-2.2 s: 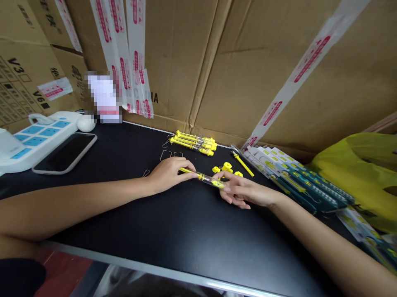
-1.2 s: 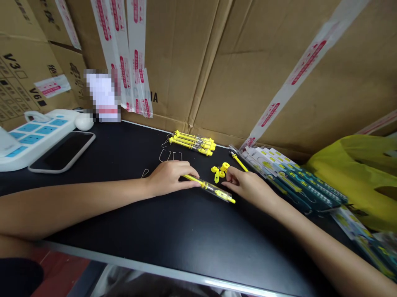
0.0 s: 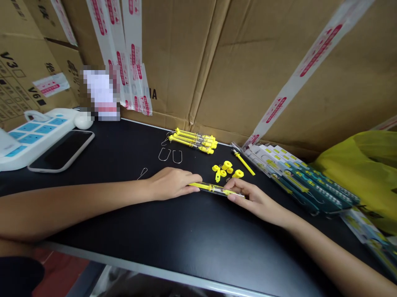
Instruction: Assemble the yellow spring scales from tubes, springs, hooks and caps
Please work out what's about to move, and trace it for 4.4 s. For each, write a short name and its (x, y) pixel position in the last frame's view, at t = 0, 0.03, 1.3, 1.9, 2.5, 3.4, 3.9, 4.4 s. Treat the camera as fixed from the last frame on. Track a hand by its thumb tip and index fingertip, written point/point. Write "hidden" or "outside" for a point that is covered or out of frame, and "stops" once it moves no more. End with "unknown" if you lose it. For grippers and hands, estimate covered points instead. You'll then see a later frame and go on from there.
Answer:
yellow plastic rod with metal spring end: (201, 186) (201, 185) (203, 188) (202, 188) (200, 194) (207, 171) stops
clear plastic tube: (222, 191) (222, 191) (239, 159) (236, 152) (242, 158) stops
flat yellow slotted piece with stem: (230, 192) (230, 192) (225, 200) (223, 202) (221, 207) (237, 217) (237, 216) (235, 213)
metal wire hook: hidden hidden hidden hidden hidden (198, 170) (190, 168) (191, 170)
left hand: (197, 189)/(198, 185) (198, 189)/(198, 184) (196, 191)/(192, 191) (196, 189)/(192, 190) (197, 194)/(193, 193) (156, 163)/(158, 168) (176, 162)/(181, 159) (172, 145)/(168, 147)
right hand: (228, 195)/(226, 196) (228, 195)/(227, 196) (241, 169)/(241, 162) (235, 155)/(239, 152) (206, 203)/(200, 198) (218, 181)/(216, 187) stops

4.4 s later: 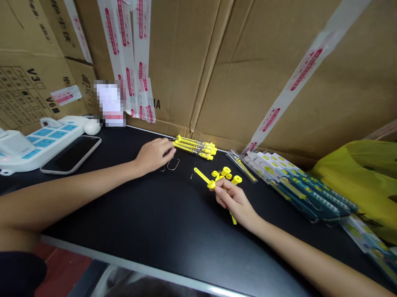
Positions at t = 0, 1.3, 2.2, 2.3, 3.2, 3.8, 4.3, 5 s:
yellow plastic rod with metal spring end: (205, 178) (210, 176) (192, 197) (192, 196) (198, 194) (194, 191) (198, 190) hidden
flat yellow slotted piece with stem: (233, 217) (201, 210) (205, 204) (206, 203) (222, 214) (208, 192) (213, 198) (216, 202)
metal wire hook: (192, 175) (200, 166) (170, 174) (179, 171) hidden hidden hidden hidden
left hand: (174, 151)/(170, 153) (201, 224)/(198, 205) (204, 204)/(197, 207) (204, 203)/(197, 206) (204, 209)/(203, 198) (200, 195)/(203, 192) (199, 193)/(197, 193) (198, 198)/(196, 197)
right hand: (215, 187)/(214, 193) (210, 188)/(210, 193) (204, 207)/(197, 201) (201, 209)/(198, 201) (204, 202)/(206, 196) (209, 193)/(211, 192) (207, 199)/(207, 195) (207, 197)/(208, 206)

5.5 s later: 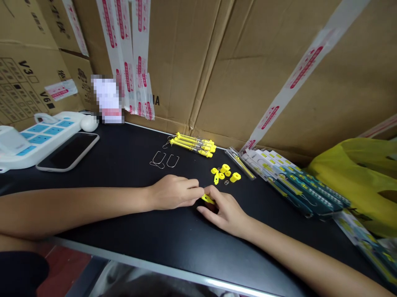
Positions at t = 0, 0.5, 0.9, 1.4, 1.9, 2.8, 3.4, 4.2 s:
flat yellow slotted piece with stem: (208, 199) (206, 195) (206, 195) (207, 195) (227, 183) (234, 177) (232, 181) (233, 185)
left hand: (197, 197)/(196, 196) (197, 197)/(194, 196) (196, 196)/(194, 195) (196, 196)/(193, 196) (200, 200)/(200, 195) (188, 195)/(199, 193) (188, 196)/(199, 194) (198, 195)/(208, 183)
right hand: (200, 206)/(203, 203) (205, 198)/(204, 208) (205, 194)/(207, 209) (207, 189)/(213, 207) (221, 183)/(221, 187) (231, 176)/(233, 177) (237, 182)/(236, 182) (213, 190)/(215, 199)

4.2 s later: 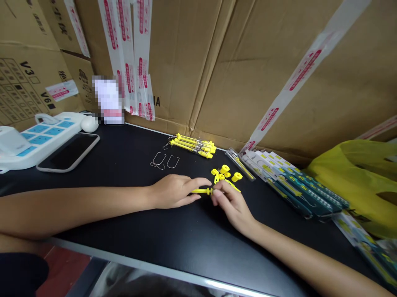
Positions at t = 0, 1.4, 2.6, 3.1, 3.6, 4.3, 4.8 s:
yellow plastic rod with metal spring end: (202, 191) (198, 179) (201, 176) (195, 191) (200, 195) stops
metal wire hook: hidden (185, 168) (194, 171) (205, 202) (208, 203) (205, 204) (205, 200)
left hand: (198, 196)/(208, 184) (194, 177)/(201, 179) (199, 173)/(205, 178) (201, 197)/(195, 196) (199, 199)/(203, 199) (192, 193)/(199, 196) (197, 210)/(199, 199)
right hand: (213, 190)/(215, 199) (210, 190)/(213, 205) (209, 191)/(215, 206) (210, 193)/(207, 202) (202, 211)/(201, 205) (202, 218)/(210, 219) (200, 214)/(211, 207)

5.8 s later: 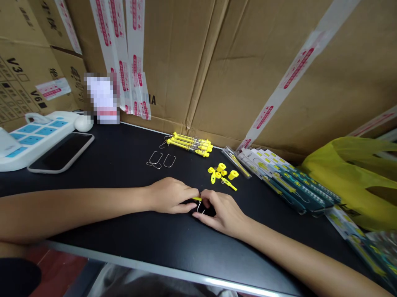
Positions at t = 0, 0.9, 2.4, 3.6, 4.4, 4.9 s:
metal wire hook: (200, 207) (198, 209) (199, 207) hidden (196, 198) (198, 195)
left hand: (194, 206)/(191, 201) (195, 215)/(190, 202) (197, 212)/(187, 202) (198, 206)/(190, 198) stops
right hand: (195, 214)/(200, 203) (194, 221)/(199, 205) (195, 216)/(201, 208) (200, 209)/(201, 202) (203, 209)/(196, 194) (197, 209)/(203, 212)

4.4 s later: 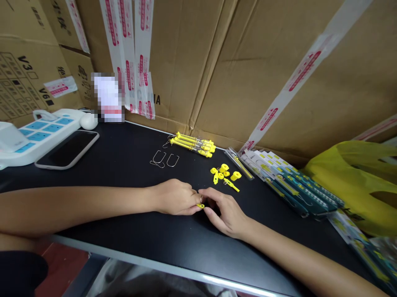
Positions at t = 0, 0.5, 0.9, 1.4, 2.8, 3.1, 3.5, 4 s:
yellow plastic rod with metal spring end: (200, 205) (200, 203) (200, 200) (199, 203) (197, 198) (197, 202) (198, 196) (197, 196)
metal wire hook: (199, 197) (201, 195) (200, 189) (203, 193) (205, 198) (205, 205) (204, 202) (202, 193)
left hand: (199, 207)/(196, 202) (201, 205)/(193, 203) (200, 203)/(192, 200) (199, 205)/(191, 202) (200, 202)/(196, 196) (200, 207)/(198, 198) (200, 200)/(202, 193) (199, 199)/(202, 192)
right hand: (205, 208)/(199, 194) (200, 209)/(205, 212) (203, 202)/(210, 211) (202, 202)/(208, 206) (208, 201)/(205, 188) (211, 195)/(205, 195) (208, 205)/(205, 197) (203, 204)/(209, 212)

